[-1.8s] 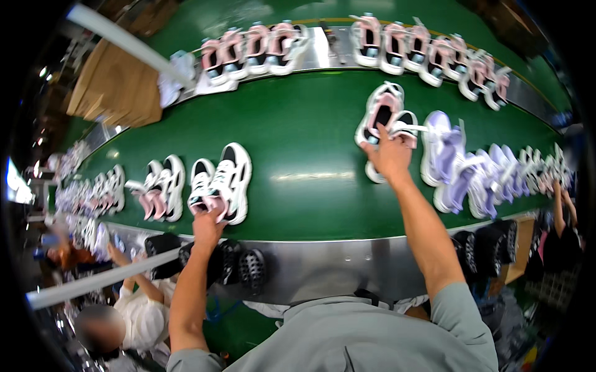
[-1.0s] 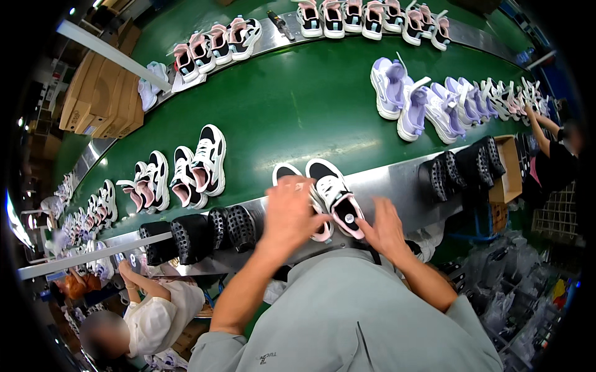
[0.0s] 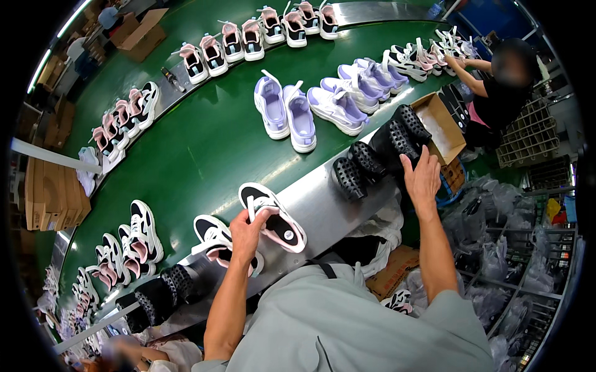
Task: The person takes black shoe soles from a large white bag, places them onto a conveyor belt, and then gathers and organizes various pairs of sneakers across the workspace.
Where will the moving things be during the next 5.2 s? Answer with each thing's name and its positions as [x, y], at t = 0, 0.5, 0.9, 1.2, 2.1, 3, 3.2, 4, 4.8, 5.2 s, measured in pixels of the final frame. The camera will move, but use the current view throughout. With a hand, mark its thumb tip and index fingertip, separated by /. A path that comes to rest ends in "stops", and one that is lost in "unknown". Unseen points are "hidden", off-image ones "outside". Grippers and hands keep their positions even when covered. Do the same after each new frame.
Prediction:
black, white and pink sneaker: [222, 242] [222, 242] [222, 242] [222, 242] [239, 226] [228, 230] [228, 230] [223, 235] stops
black, white and pink sneaker: [272, 217] [266, 217] [273, 208] [274, 208] [270, 209] [250, 221] stops
black perforated shoe insert: hidden [285, 236] [286, 223] [281, 220] hidden hidden hidden hidden hidden hidden
black perforated shoe insert: hidden hidden hidden hidden hidden [233, 291] [257, 278] [248, 240] hidden hidden
left hand: [267, 211]/[270, 211] [263, 208]/[268, 209] [286, 204]/[286, 205] [280, 208]/[275, 203] [275, 262]/[257, 251] [220, 268]/[216, 256] [236, 251]/[230, 246] [236, 234]/[239, 227] [236, 255]/[224, 248] [243, 257]/[241, 251]
right hand: [404, 157]/[426, 147] [309, 250]/[322, 241] [289, 229]/[295, 222] [284, 229]/[284, 214] [284, 223]/[288, 204] [230, 290]/[234, 280] [262, 290]/[279, 270] [250, 241]/[246, 230] [248, 246]/[234, 250] [240, 225]/[247, 226]

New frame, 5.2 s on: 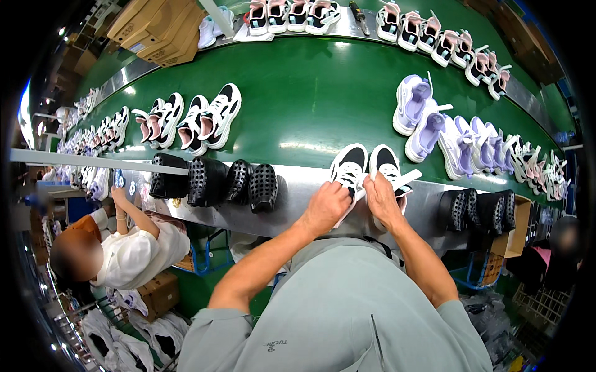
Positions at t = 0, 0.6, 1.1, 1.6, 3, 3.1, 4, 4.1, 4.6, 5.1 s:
black, white and pink sneaker: [347, 177] [339, 196] [330, 235] [331, 238] [333, 209] [333, 209] [333, 209] [333, 209] [329, 197] [314, 134]
black, white and pink sneaker: [386, 177] [386, 177] [386, 177] [386, 177] [380, 193] [377, 196] [372, 193] [371, 191] [363, 187] [347, 140]
white and lavender sneaker: [454, 149] [454, 149] [454, 149] [454, 149] [454, 149] [454, 149] [454, 149] [454, 149] [454, 149] [435, 141]
left hand: [346, 205]/[348, 199] [332, 219]/[321, 207] [314, 236]/[314, 210] [310, 238]/[309, 213] [371, 227]/[378, 219] [362, 228]/[363, 218] [352, 206]/[347, 211] [354, 208]/[348, 213] [316, 247]/[331, 236] [339, 177]/[329, 169]
right hand: [367, 178]/[368, 183] [347, 195]/[349, 194] [335, 225]/[336, 223] [336, 224]/[333, 214] [367, 217]/[371, 222] [365, 220]/[368, 223] [370, 211]/[370, 218] [366, 212]/[365, 221] [361, 216]/[366, 196] [428, 169]/[439, 158]

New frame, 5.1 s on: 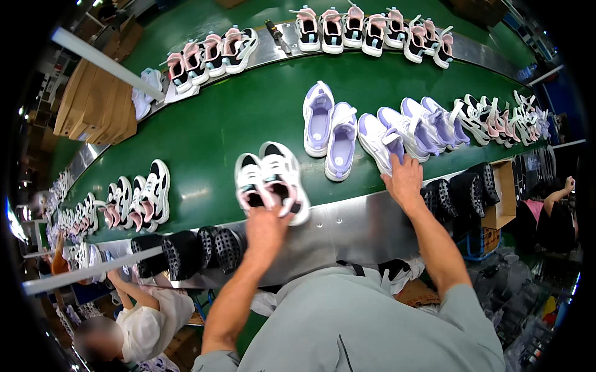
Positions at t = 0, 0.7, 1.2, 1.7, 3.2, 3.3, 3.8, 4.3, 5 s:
black, white and pink sneaker: [251, 186] [166, 193] stops
black, white and pink sneaker: [284, 181] [186, 181] stops
white and lavender sneaker: [318, 119] [306, 113] [283, 210] [285, 217] [285, 217] [285, 217] [285, 217] [284, 220] [284, 210]
white and lavender sneaker: [341, 141] [330, 140] [320, 213] [332, 214] [350, 207] [347, 206] [347, 198] [339, 204] [329, 204]
white and lavender sneaker: [380, 144] [375, 113] stops
black perforated shoe insert: hidden hidden hidden hidden [357, 221] [355, 219] [351, 207] [347, 210] hidden
left hand: [290, 218]/[278, 213] [311, 155]/[316, 145] [317, 252]/[312, 238] [334, 195]/[327, 199] [353, 221]/[356, 192] [350, 228]/[354, 188] [344, 216]/[336, 189] [309, 241]/[285, 225] [191, 277]/[172, 278]
right hand: [382, 175]/[391, 160] [348, 165]/[365, 154] [339, 227]/[343, 219] [346, 227]/[350, 219] [362, 235]/[375, 219] [360, 228]/[372, 214] [352, 214]/[361, 208] [350, 214]/[358, 206] [275, 260]/[285, 243]

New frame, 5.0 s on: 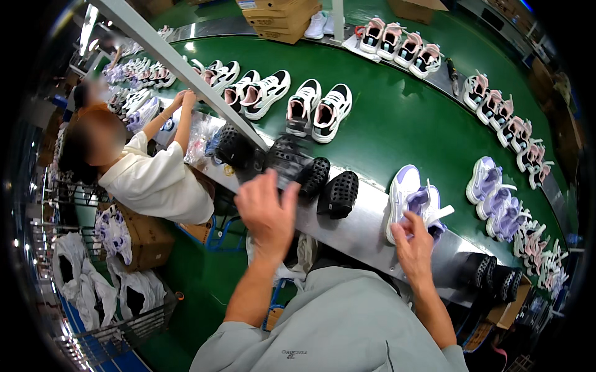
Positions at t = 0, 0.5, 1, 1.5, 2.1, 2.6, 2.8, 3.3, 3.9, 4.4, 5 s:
white and lavender sneaker: [402, 198] [402, 198] [402, 200] [402, 205] [401, 206] [340, 118] [332, 120] [316, 114] stops
white and lavender sneaker: [427, 214] [427, 214] [427, 214] [427, 214] [423, 218] [373, 132] [360, 129] [345, 120] stops
white and lavender sneaker: [482, 179] [482, 179] [482, 179] [482, 179] [482, 179] [468, 172] [463, 168] [411, 204] [412, 212] stops
white and lavender sneaker: [495, 204] [495, 204] [495, 204] [495, 204] [495, 204] [483, 185] [478, 180] [432, 222] [430, 230] [433, 231] [440, 238]
black perforated shoe insert: hidden hidden hidden hidden [420, 225] [374, 125] hidden hidden hidden hidden hidden
black perforated shoe insert: [285, 163] [398, 243] [410, 220] [404, 220] [403, 219] [354, 122] hidden hidden hidden hidden hidden
black perforated shoe insert: hidden hidden hidden hidden hidden hidden hidden hidden [486, 271] [438, 258] [437, 248]
left hand: [297, 189]/[278, 175] [406, 220]/[403, 206] [413, 208]/[411, 203] [411, 211]/[406, 209] [407, 268]/[414, 247] [368, 164]/[364, 153] [360, 166]/[356, 149] [425, 225]/[422, 215] [438, 217]/[423, 213] [444, 227]/[430, 223] [435, 250]/[446, 220]
right hand: [390, 227]/[399, 220] [399, 259]/[419, 250] [408, 231]/[420, 230] [400, 224]/[408, 223] [424, 245]/[425, 239] [460, 198]/[470, 185] [452, 189]/[459, 185] [400, 246]/[408, 239] [481, 279]/[486, 287] [443, 272]/[446, 280] [432, 258]/[445, 254]

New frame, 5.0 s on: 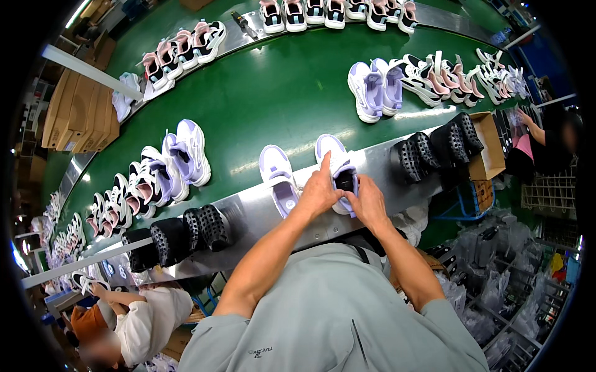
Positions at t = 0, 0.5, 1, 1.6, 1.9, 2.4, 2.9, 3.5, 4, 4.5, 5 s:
white and lavender sneaker: [278, 179] [279, 180] [280, 188] [280, 188] [280, 188] [294, 182] [301, 185] [297, 184] [295, 184] [293, 183] [304, 205]
black perforated shoe insert: hidden hidden hidden [248, 217] [296, 230] [321, 190] [313, 195] hidden hidden hidden hidden
left hand: [343, 186]/[328, 151] [323, 209]/[305, 189] [229, 240]/[223, 241] [261, 248]/[236, 237] [290, 206]/[285, 199] [307, 172]/[299, 172] [314, 179]/[306, 181] [294, 205]/[285, 193] [291, 205]/[291, 201] [308, 212]/[306, 203] [295, 228]/[287, 212]
right hand: [349, 192]/[359, 178] [347, 183]/[356, 175] [348, 181]/[354, 174] [252, 228]/[257, 219] [306, 242]/[322, 211] [331, 201]/[344, 194] [313, 196]/[314, 192] [314, 194]/[304, 195] [319, 179]/[318, 177] [314, 185]/[310, 178] [307, 203]/[311, 201]

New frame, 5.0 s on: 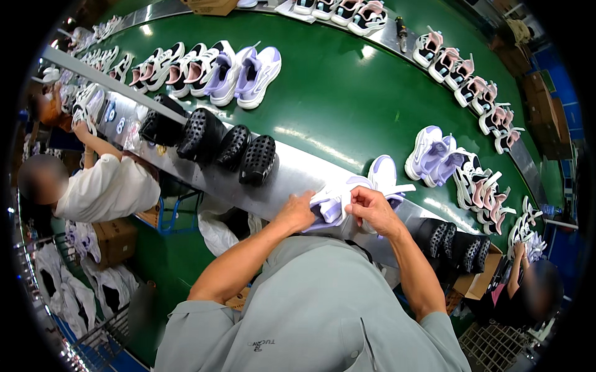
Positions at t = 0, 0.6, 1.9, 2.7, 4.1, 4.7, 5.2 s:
white and lavender sneaker: [336, 202] [320, 216] [314, 172] [314, 172] [314, 172] [307, 174] [299, 159]
white and lavender sneaker: [385, 184] [385, 184] [385, 184] [383, 192] [372, 192] [365, 187] [330, 181]
left hand: [309, 213]/[311, 194] [297, 202]/[324, 185] [332, 207]/[331, 195] [371, 211]/[378, 206] [357, 193]/[347, 198] [301, 208]/[313, 198] [308, 218]/[311, 201]
right hand: [346, 203]/[349, 204] [327, 211]/[334, 210] [382, 216]/[390, 214] [369, 215]/[375, 215] [366, 200]/[360, 208] [348, 201]/[364, 196] [342, 207]/[351, 195]

